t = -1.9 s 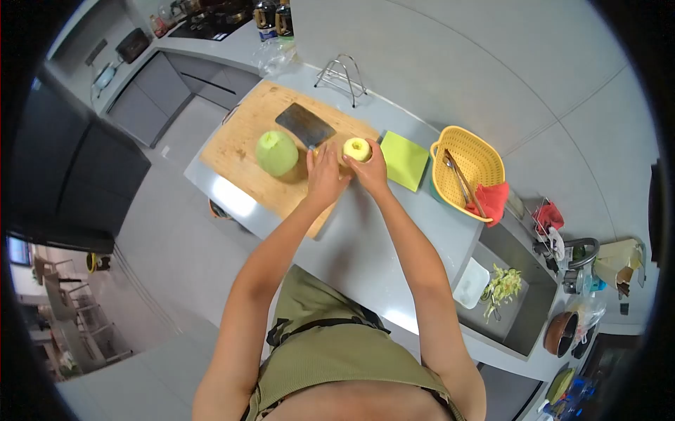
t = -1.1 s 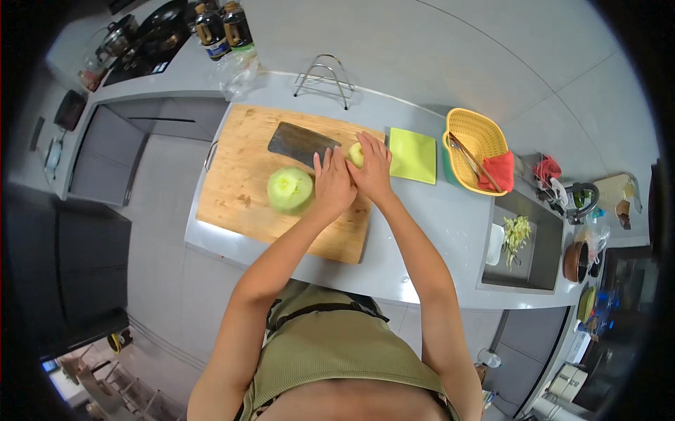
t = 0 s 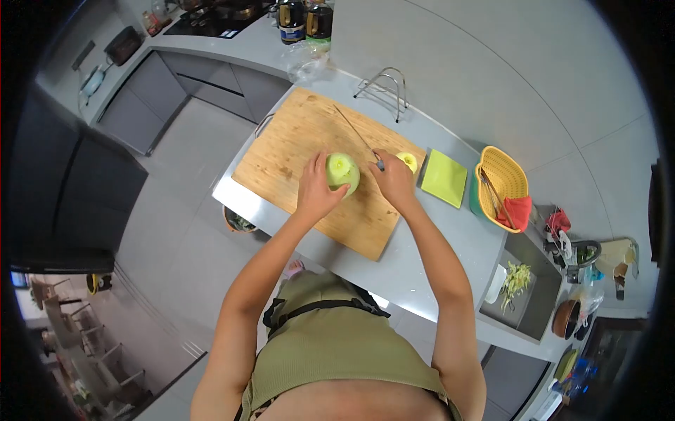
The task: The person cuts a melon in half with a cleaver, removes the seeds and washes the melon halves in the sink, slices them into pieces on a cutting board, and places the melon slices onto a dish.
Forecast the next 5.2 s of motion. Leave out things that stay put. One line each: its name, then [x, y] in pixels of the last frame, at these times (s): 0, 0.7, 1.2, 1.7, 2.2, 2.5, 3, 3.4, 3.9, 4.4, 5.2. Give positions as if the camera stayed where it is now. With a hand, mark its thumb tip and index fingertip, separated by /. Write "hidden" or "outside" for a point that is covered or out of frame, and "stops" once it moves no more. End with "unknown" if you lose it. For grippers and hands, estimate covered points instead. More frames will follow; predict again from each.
cleaver with wooden handle: [360, 138] [350, 159] [346, 159] [339, 155] [345, 169] [340, 166] [335, 168] [319, 153] [304, 143] [314, 127] [305, 118]
pale green melon half: [340, 174] [338, 173] [338, 176] [334, 175] [335, 174] [335, 176] [321, 176] [296, 178] [261, 183] [272, 172] [283, 170]
left hand: [345, 185]/[324, 149] [337, 186]/[322, 160] [336, 186]/[324, 162] [335, 186]/[323, 162] [338, 186]/[326, 161] [337, 189]/[320, 160] [323, 182]/[299, 164] [275, 181]/[276, 172] [237, 187]/[241, 177] [248, 172]/[259, 164] [260, 168]/[268, 162]
right hand: [373, 163]/[378, 156] [364, 198]/[373, 200] [360, 201]/[369, 203] [351, 187]/[359, 190] [355, 206]/[361, 208] [352, 206]/[358, 208] [345, 203]/[351, 202] [329, 186]/[335, 177] [310, 175]/[307, 156] [320, 134]/[321, 139] [324, 129]/[324, 120]

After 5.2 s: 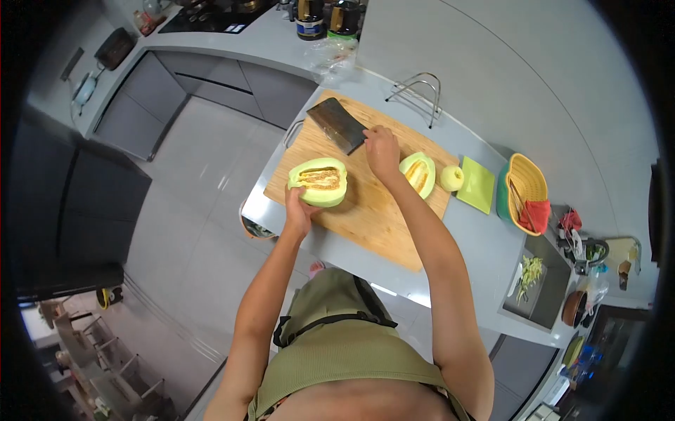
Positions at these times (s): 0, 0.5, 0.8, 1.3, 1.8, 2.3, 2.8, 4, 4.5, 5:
pale green melon half: [319, 182] [352, 209] [447, 254] [537, 306] [557, 289] [552, 284] [543, 289] [534, 291] stops
white square dish: [515, 280] [515, 280] [515, 280] [515, 280] [515, 280] [515, 280] [515, 280] [509, 275] [552, 277] [557, 283]
left hand: [302, 186]/[307, 177] [334, 212]/[334, 196] [436, 254]/[435, 238] [540, 304]/[537, 293] [559, 275]/[556, 279] [554, 276]/[552, 277] [547, 281]/[539, 280] [492, 274]/[490, 270] [538, 267]/[540, 266] [542, 277]/[544, 276]
right hand: [367, 141]/[367, 131] [389, 203]/[383, 193] [477, 251]/[469, 241] [542, 310]/[541, 302] [562, 297]/[564, 293] [558, 282]/[556, 278] [548, 289]/[543, 288] [513, 281]/[513, 278] [553, 280]/[556, 277] [560, 284]/[564, 281]

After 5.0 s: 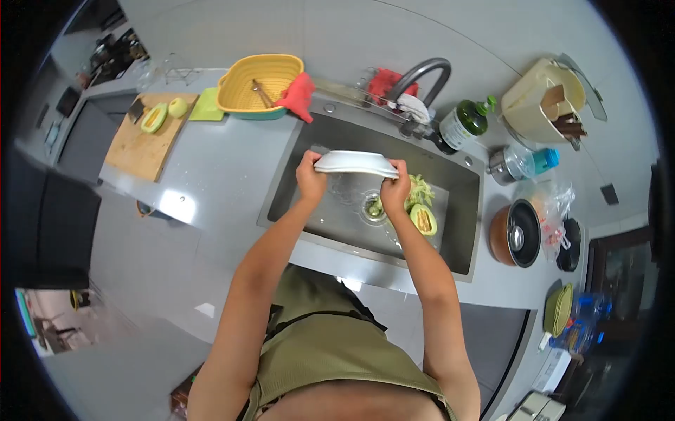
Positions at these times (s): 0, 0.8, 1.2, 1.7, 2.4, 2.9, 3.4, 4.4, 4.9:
pale green melon half: [423, 220] [423, 220] [423, 220] [423, 220] [421, 221] [407, 195] [361, 171] [359, 158] [355, 161]
white square dish: [355, 163] [191, 156] [191, 149] stops
left hand: [321, 163]/[320, 159] [171, 174]/[168, 168] [171, 164]/[168, 159] [265, 142]/[268, 131] [409, 222]/[406, 215] [396, 182]/[405, 189] [351, 163]/[365, 166] [346, 153]/[352, 153] [352, 154]/[349, 150]
right hand: [388, 171]/[389, 162] [211, 149]/[213, 143] [209, 145]/[214, 142] [286, 149]/[288, 148] [430, 225]/[437, 221] [414, 199]/[412, 198] [367, 170]/[365, 159] [357, 167]/[361, 174] [362, 171]/[356, 164]

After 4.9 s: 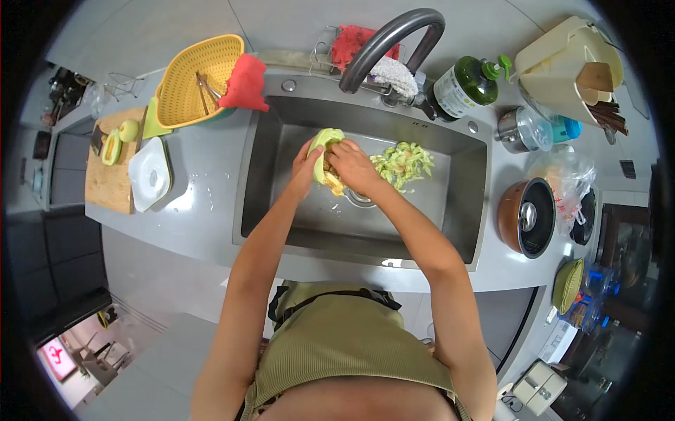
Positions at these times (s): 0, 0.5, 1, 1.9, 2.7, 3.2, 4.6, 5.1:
pale green melon half: [326, 153] [333, 153] [335, 153] [320, 148] [377, 145] [386, 142] [323, 150] [341, 152]
left hand: [320, 146]/[318, 137] [326, 145]/[325, 137] [326, 144]/[329, 139] [313, 140]/[311, 132] [362, 131]/[365, 129] [370, 129]/[373, 128] [322, 158]/[313, 136] [322, 139]/[343, 137]
right hand: [337, 164]/[328, 156] [327, 170]/[327, 170] [328, 187]/[330, 175] [329, 172]/[323, 170] [420, 120]/[427, 123] [433, 115]/[430, 123] [328, 142]/[348, 138] [349, 147]/[354, 132]

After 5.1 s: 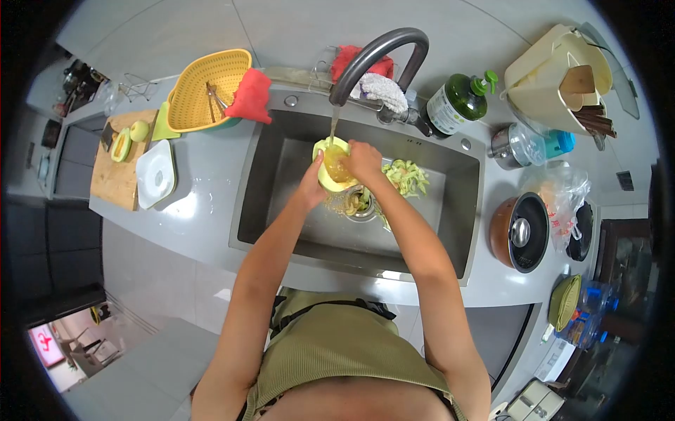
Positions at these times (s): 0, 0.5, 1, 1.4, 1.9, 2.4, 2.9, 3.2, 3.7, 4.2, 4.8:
pale green melon half: [335, 164] [332, 165] [320, 157] [321, 160] [327, 154] [325, 156] [322, 160] [328, 156] [323, 155] [328, 157] [322, 165]
left hand: [318, 151]/[338, 151] [321, 155]/[334, 152] [316, 156]/[312, 146] [312, 151]/[322, 151] [304, 137]/[326, 142] [300, 148]/[314, 146] [304, 148]/[325, 149] [315, 146]/[327, 151] [301, 147]/[324, 147] [305, 149]/[326, 150] [307, 157]/[325, 157]
right hand: [343, 160]/[349, 147] [335, 160]/[342, 149] [325, 190]/[321, 177] [327, 191]/[323, 175] [332, 140]/[325, 146] [341, 135]/[326, 142] [325, 165]/[326, 164] [336, 183]/[328, 175] [332, 187]/[317, 167] [325, 180]/[316, 162] [323, 176]/[322, 156]

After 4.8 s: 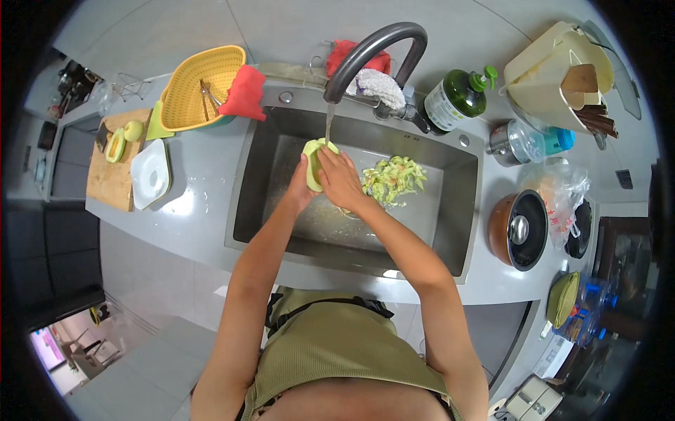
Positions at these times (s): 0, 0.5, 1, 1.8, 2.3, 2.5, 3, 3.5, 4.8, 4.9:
pale green melon half: [317, 162] [322, 157] [316, 147] [326, 157] [326, 159] [326, 160] [327, 151] [324, 147] [324, 149] [319, 151]
left hand: [303, 155]/[321, 154] [300, 150]/[317, 149] [303, 158]/[302, 134] [317, 158]/[303, 156] [319, 148]/[312, 143] [315, 154]/[310, 143] [320, 165]/[313, 148] [320, 154]/[309, 151] [317, 146]/[316, 143] [315, 147]/[317, 147]
right hand: [318, 174]/[318, 154] [316, 191]/[317, 175] [339, 184]/[339, 170] [340, 166]/[345, 154] [341, 168]/[347, 156] [343, 167]/[348, 153] [337, 159]/[351, 145] [328, 161]/[345, 154] [333, 156]/[343, 162] [324, 160]/[337, 152]

